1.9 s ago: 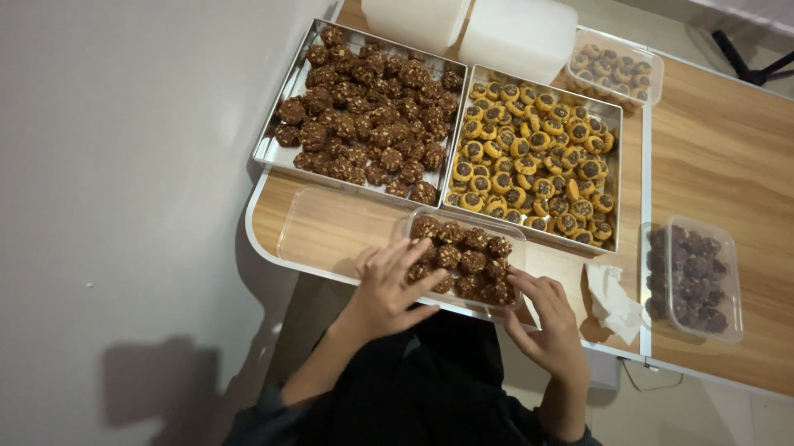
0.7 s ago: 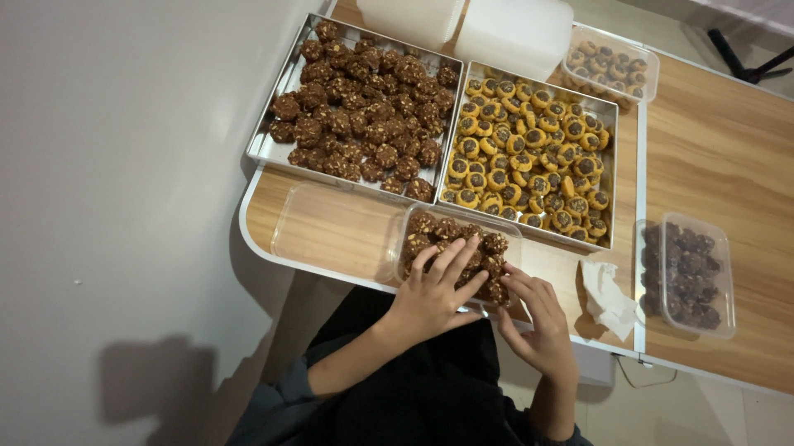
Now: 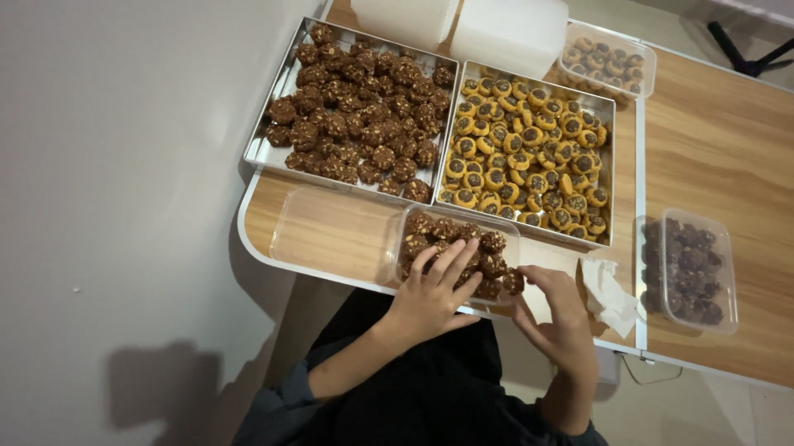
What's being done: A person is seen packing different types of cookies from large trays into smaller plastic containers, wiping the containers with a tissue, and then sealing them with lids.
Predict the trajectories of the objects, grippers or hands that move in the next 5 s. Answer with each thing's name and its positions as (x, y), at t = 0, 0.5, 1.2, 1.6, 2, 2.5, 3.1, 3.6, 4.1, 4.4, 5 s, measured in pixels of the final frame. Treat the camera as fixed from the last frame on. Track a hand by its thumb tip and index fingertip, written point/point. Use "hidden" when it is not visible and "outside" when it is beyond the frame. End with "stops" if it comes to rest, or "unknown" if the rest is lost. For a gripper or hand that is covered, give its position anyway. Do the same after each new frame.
chocolate nut cookie: (512, 281) (497, 285) (491, 288) stops
right hand: (514, 300)/(520, 267) (503, 301)/(498, 275) (500, 300)/(488, 285) (510, 287)/(501, 268) (507, 283)/(499, 262) (510, 283)/(504, 255) (510, 283)/(504, 256) (513, 286)/(506, 260) (514, 296)/(507, 268) (510, 300)/(507, 268) (507, 301)/(501, 272)

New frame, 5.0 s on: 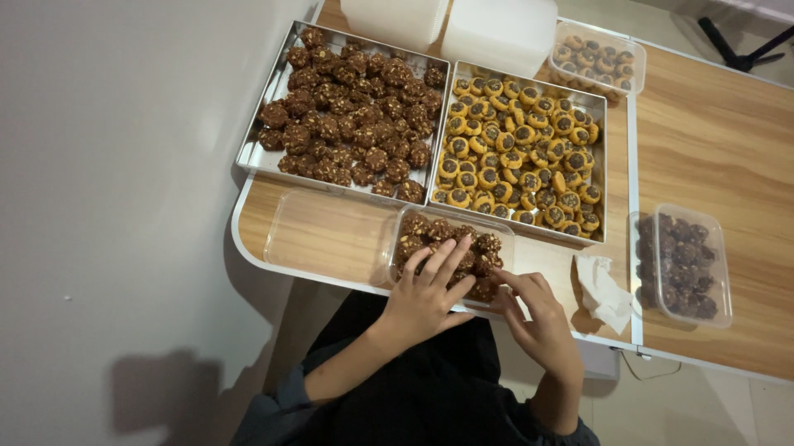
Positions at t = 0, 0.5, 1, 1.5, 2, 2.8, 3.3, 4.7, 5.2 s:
left hand: (479, 311)/(468, 278) (472, 307)/(474, 275) (475, 309)/(482, 261) (476, 309)/(481, 263) (475, 310)/(485, 262) (476, 308)/(483, 261) (483, 313)/(482, 268) (298, 78)/(291, 74) (315, 74)/(292, 65)
right hand: (502, 298)/(494, 270) (489, 313)/(496, 274) (483, 312)/(504, 258) (483, 312)/(500, 259) (483, 312)/(500, 258) (482, 312)/(497, 261) (503, 297)/(517, 259) (533, 273)/(529, 261) (533, 271)/(530, 260)

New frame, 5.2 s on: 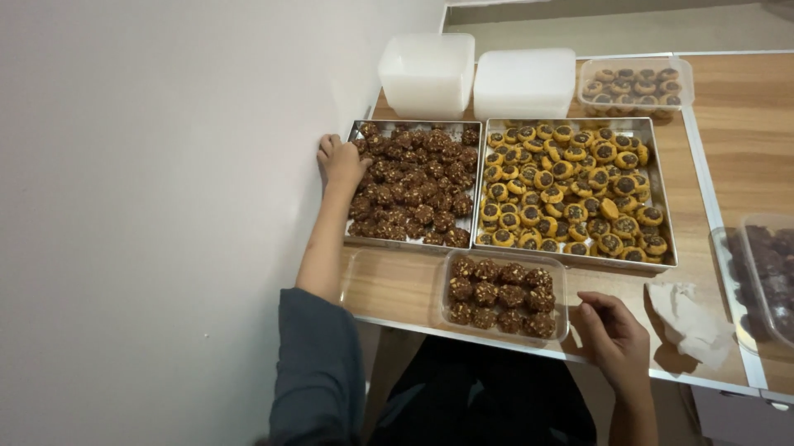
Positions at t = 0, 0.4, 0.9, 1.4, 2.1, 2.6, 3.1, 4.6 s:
chocolate nut cookie: (363, 159) (360, 149) (424, 225) hidden hidden hidden (487, 319) (466, 316)
left hand: (371, 161)/(354, 158) (372, 156)/(357, 159) (444, 254)/(438, 222) (508, 337)/(508, 309) (518, 340)/(518, 317) (516, 335)/(516, 316) (508, 333)/(503, 320) (431, 291)/(428, 275)

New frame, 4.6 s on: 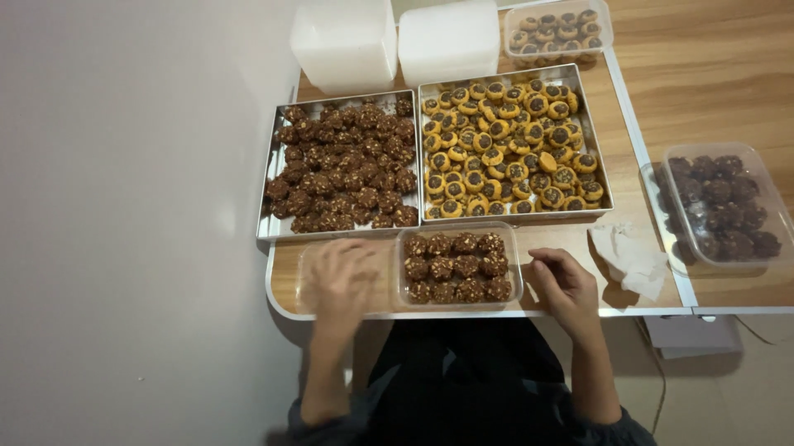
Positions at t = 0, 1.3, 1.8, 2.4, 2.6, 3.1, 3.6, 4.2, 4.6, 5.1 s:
chocolate nut cookie: hidden hidden hidden (312, 126) (319, 129) (364, 219) (439, 270) (457, 275) (446, 296) (441, 293)
left hand: (379, 271)/(373, 256) (287, 163)/(276, 155) (317, 137)/(317, 110) (321, 138)/(310, 128) (323, 137)/(311, 125) (332, 232)/(356, 237) (432, 289)/(435, 281) (444, 289)/(444, 258) (448, 308)/(440, 281) (440, 306)/(429, 286)
right hand: (537, 262)/(531, 253) (535, 262)/(529, 252) (536, 261)/(530, 249) (537, 262)/(529, 250) (537, 263)/(529, 253) (532, 264)/(529, 252) (454, 290)/(459, 259) (464, 289)/(467, 266) (455, 304)/(450, 286) (500, 281)/(502, 265)

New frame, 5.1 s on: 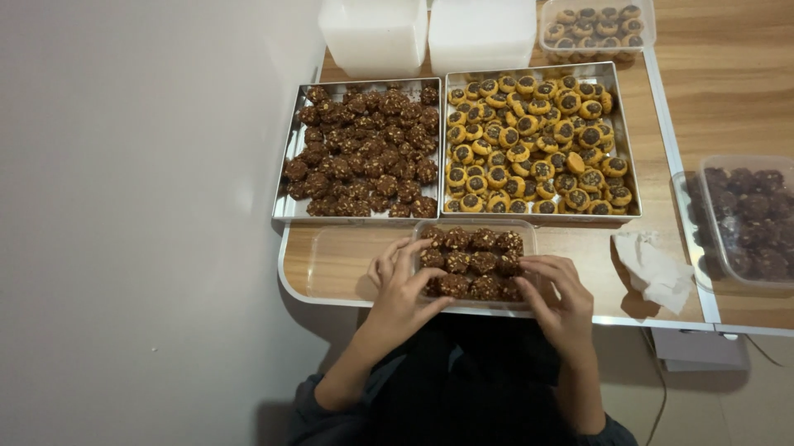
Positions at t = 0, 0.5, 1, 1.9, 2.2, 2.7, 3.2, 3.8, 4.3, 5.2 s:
left hand: (451, 299)/(442, 277) (456, 297)/(443, 280) (445, 286)/(435, 285) (446, 286)/(437, 285) (446, 286)/(437, 285) (447, 283)/(436, 285) (436, 276)/(429, 277) (313, 162)/(313, 156) (340, 110)/(334, 102) (364, 104)/(350, 101)
right hand: (517, 278)/(520, 262) (533, 272)/(535, 262) (533, 273)/(533, 263) (533, 271)/(529, 262) (533, 271)/(529, 262) (533, 271)/(528, 262) (533, 271)/(528, 262) (549, 267)/(550, 252) stops

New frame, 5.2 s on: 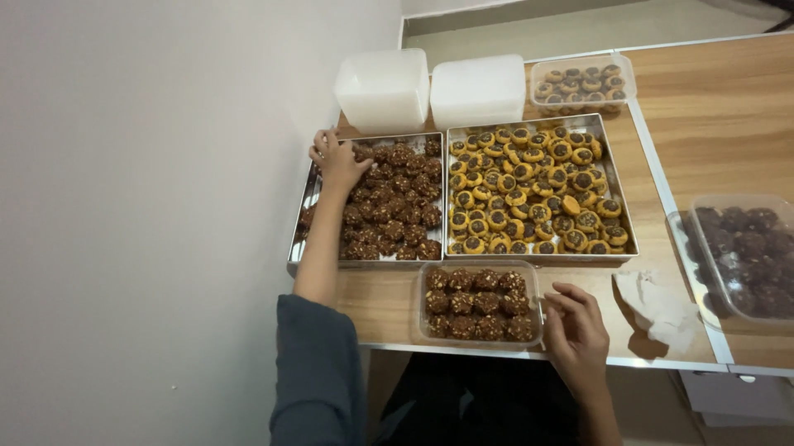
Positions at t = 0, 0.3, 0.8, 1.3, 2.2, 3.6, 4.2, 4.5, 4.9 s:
left hand: (374, 161)/(362, 158) (384, 182)/(367, 165) (433, 337)/(431, 305) (434, 341)/(438, 313) (436, 334)/(426, 320) (406, 296)/(416, 287) (411, 303)/(420, 283) (420, 309)/(423, 278) (428, 319)/(428, 276)
right hand: (552, 310)/(548, 295) (551, 311)/(548, 296) (549, 311)/(547, 300) (549, 312)/(547, 302) (550, 312)/(548, 302) (547, 310)/(543, 299) (536, 310)/(534, 293) (500, 333)/(511, 291) (496, 322)/(506, 275)

